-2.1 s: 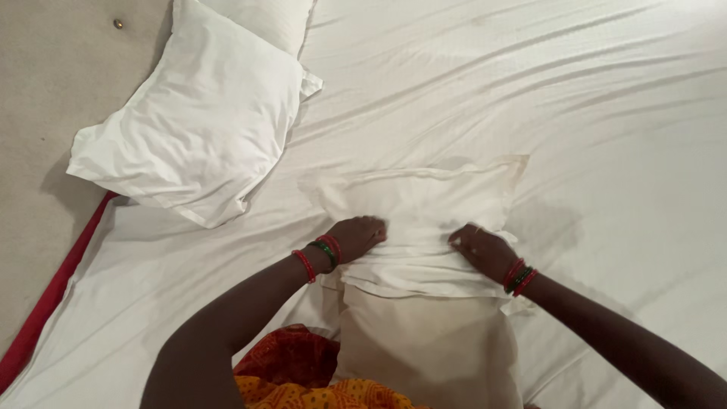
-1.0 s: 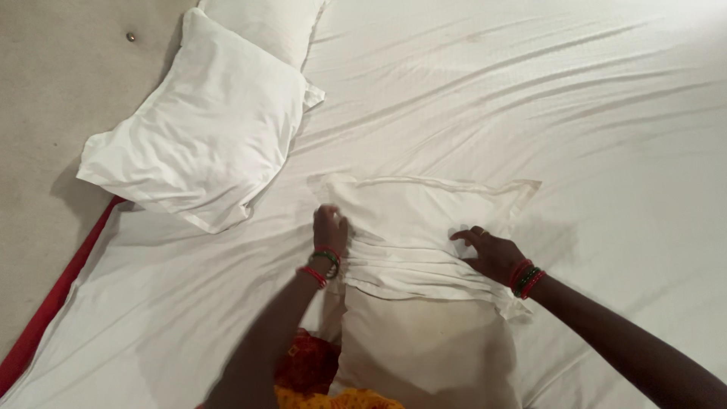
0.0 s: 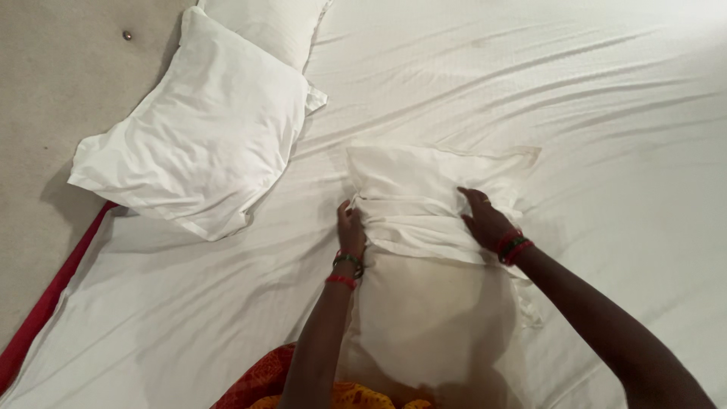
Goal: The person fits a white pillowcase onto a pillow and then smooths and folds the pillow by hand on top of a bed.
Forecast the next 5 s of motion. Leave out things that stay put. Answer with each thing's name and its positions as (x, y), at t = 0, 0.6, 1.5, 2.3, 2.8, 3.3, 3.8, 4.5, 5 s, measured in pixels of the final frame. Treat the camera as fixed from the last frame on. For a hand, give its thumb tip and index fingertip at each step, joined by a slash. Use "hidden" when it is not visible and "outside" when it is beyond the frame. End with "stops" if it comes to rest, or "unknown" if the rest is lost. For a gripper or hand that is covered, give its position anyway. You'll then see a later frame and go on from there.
white pillowcase: (432, 202) (448, 202) (447, 233) (442, 234) (443, 238) (440, 231) (452, 225) (453, 197) (449, 198)
beige pillow: (432, 312) (440, 317) (444, 354) (442, 358) (449, 368) (440, 352) (442, 354) (469, 318) (481, 312)
left hand: (356, 209)/(351, 202) (371, 241)/(369, 244) (424, 295)/(388, 295) (444, 290)/(440, 281) (447, 319)/(450, 322) (359, 249)/(362, 246) (383, 247)/(388, 232) (385, 250)/(384, 249) (379, 278)/(376, 276)
right hand: (462, 214)/(463, 188) (470, 250)/(470, 246) (502, 245)/(499, 246) (523, 311)/(522, 306) (476, 280)/(474, 267) (442, 295)/(438, 269) (443, 313)/(433, 271) (483, 253)/(478, 239) (484, 243)/(485, 222)

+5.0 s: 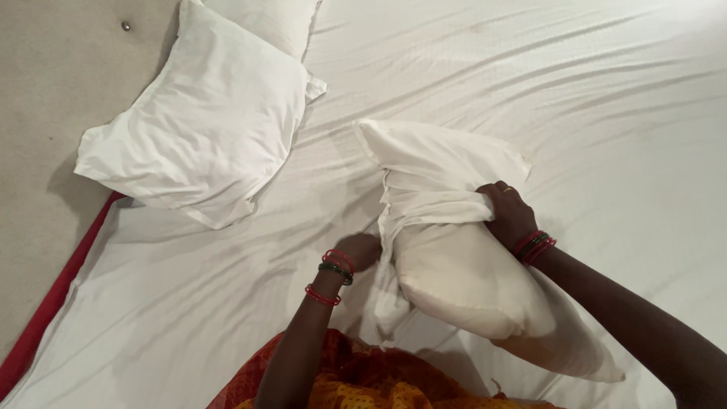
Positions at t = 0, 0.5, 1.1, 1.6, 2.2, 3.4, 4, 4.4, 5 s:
white pillowcase: (443, 173) (448, 191) (445, 218) (436, 204) (440, 220) (446, 155) (443, 157) (443, 165) (446, 164)
beige pillow: (477, 282) (448, 312) (444, 346) (441, 332) (433, 348) (448, 260) (450, 264) (448, 275) (428, 269)
left hand: (378, 256)/(374, 254) (401, 247)/(399, 241) (405, 233)/(394, 237) (437, 247)/(430, 244) (382, 212)/(374, 200) (392, 218)/(387, 212) (409, 226)/(403, 219) (409, 240)/(410, 236) (381, 233)/(377, 224)
right hand: (479, 214)/(479, 194) (461, 258)/(471, 240) (452, 316)/(455, 305) (515, 277)/(511, 264) (518, 257)/(525, 255) (490, 233)/(501, 219) (491, 227)/(497, 217) (491, 248)/(493, 239) (453, 260)/(444, 246)

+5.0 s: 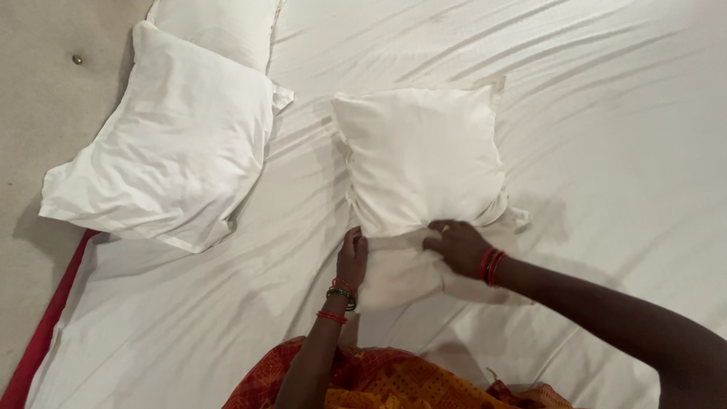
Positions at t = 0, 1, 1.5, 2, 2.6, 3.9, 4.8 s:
white pillowcase: (421, 161) (417, 126) (416, 131) (422, 133) (416, 120) (417, 126) (423, 129)
beige pillow: (415, 269) (437, 205) (433, 214) (427, 217) (414, 190) (424, 208) (422, 211)
left hand: (364, 238)/(360, 228) (408, 243)/(386, 217) (409, 286)/(414, 286) (459, 268)/(459, 248) (391, 209)/(408, 236) (426, 238)/(426, 233) (465, 243)/(492, 235)
right hand: (438, 258)/(427, 245) (456, 175)/(455, 165) (449, 185)/(443, 177) (437, 191)/(431, 177) (494, 233)/(497, 235) (463, 286)/(454, 263) (482, 268)/(481, 262)

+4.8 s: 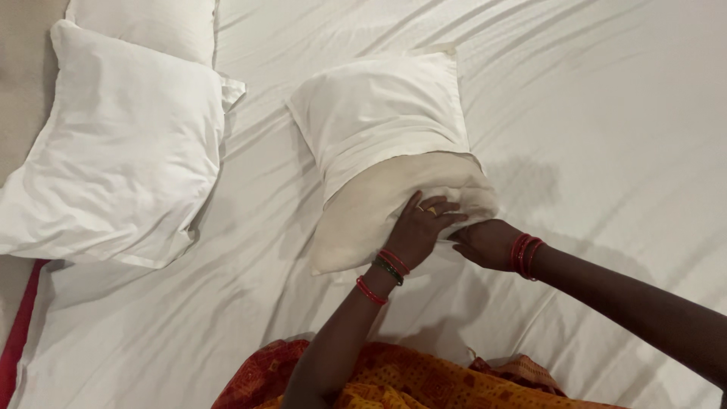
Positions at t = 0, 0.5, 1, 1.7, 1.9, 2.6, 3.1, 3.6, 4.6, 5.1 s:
white pillowcase: (384, 111) (388, 117) (386, 133) (390, 130) (392, 129) (388, 149) (389, 153) (388, 160) stops
beige pillow: (392, 199) (388, 203) (381, 238) (397, 220) (398, 219) (389, 202) (394, 199) (395, 201) hidden hidden
left hand: (438, 229)/(464, 217) (432, 238)/(448, 236) (447, 290)/(454, 270) (430, 284)/(431, 273) (414, 279)/(409, 265) (367, 226)/(351, 240) (375, 228)/(364, 213) (345, 228)/(320, 239) (327, 169)/(318, 178) (339, 204)/(332, 205)
right hand: (457, 251)/(456, 244) (445, 245)/(445, 242) (415, 255)/(407, 247) (438, 223)/(419, 226) (434, 226)/(419, 227) (407, 235)/(392, 230) (414, 234)/(426, 221) (443, 212)/(453, 205) (440, 163)/(445, 165) (433, 196)/(438, 188)

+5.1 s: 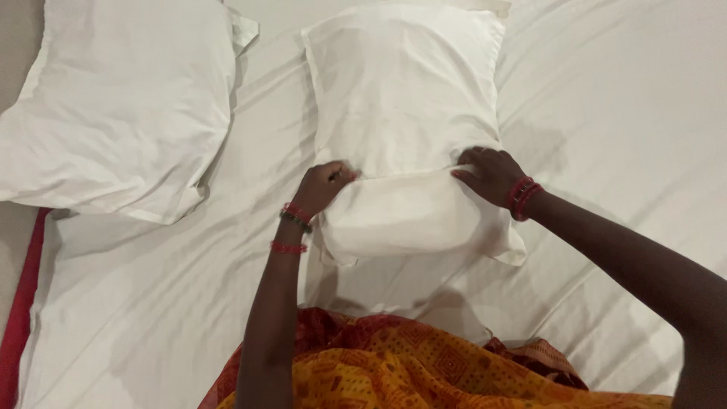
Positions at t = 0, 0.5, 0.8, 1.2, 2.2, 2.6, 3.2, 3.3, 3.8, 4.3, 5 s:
white pillowcase: (409, 134) (405, 137) (405, 137) (407, 155) (421, 160) (430, 151) (421, 158) (426, 156) (423, 152) (420, 151) (414, 155)
beige pillow: hidden hidden hidden hidden hidden hidden hidden hidden hidden (411, 213) (431, 204)
left hand: (355, 177)/(347, 177) (398, 177)/(395, 172) (400, 210)/(400, 209) (400, 225)/(389, 218) (353, 228)/(357, 204) (359, 228)/(356, 233) (337, 240)/(331, 226) (346, 250)/(346, 232) (348, 240)/(339, 244) (342, 244)/(336, 243) (391, 221)/(400, 206)
right hand: (457, 173)/(463, 164) (467, 180)/(475, 175) (463, 201)/(468, 191) (455, 217)/(463, 210) (452, 203)/(459, 200) (456, 190)/(458, 180) (391, 243)/(376, 242) (388, 238)/(378, 234) (393, 244)/(391, 239) (368, 227)/(357, 213) (462, 224)/(459, 213)

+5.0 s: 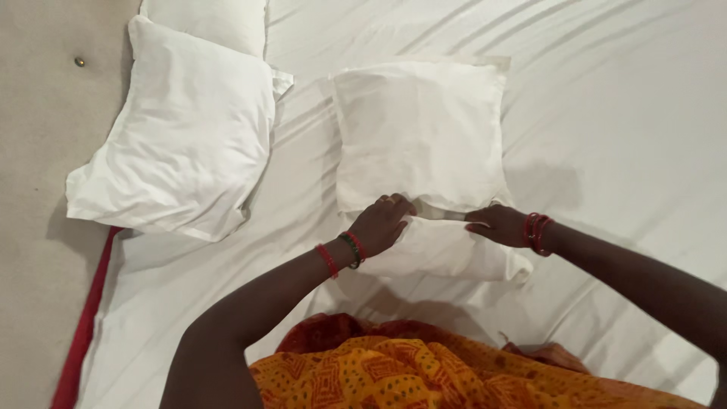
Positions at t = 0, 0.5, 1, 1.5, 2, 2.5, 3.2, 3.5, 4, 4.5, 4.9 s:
white pillowcase: (423, 170) (418, 173) (427, 171) (424, 171) (424, 178) (430, 183) (430, 184) (427, 185) (432, 180) (428, 179) (425, 180)
beige pillow: (440, 212) (453, 215) (467, 218) hidden hidden hidden hidden hidden (436, 218) hidden hidden
left hand: (405, 226)/(412, 213) (444, 192)/(434, 193) (448, 215)/(445, 210) (446, 251)/(462, 227) (409, 230)/(418, 214) (384, 214)/(378, 194) (399, 236)/(388, 212) (379, 210)/(384, 208) (412, 207)/(398, 207) (398, 231)/(404, 221) (399, 240)/(412, 234)
right hand: (469, 231)/(467, 222) (482, 245)/(470, 233) (497, 218)/(497, 191) (507, 206)/(513, 200) (497, 223)/(501, 206) (475, 234)/(476, 215) (476, 231)/(482, 221) (484, 232)/(485, 223) (461, 233)/(457, 207) (464, 219)/(467, 215) (470, 237)/(461, 229)

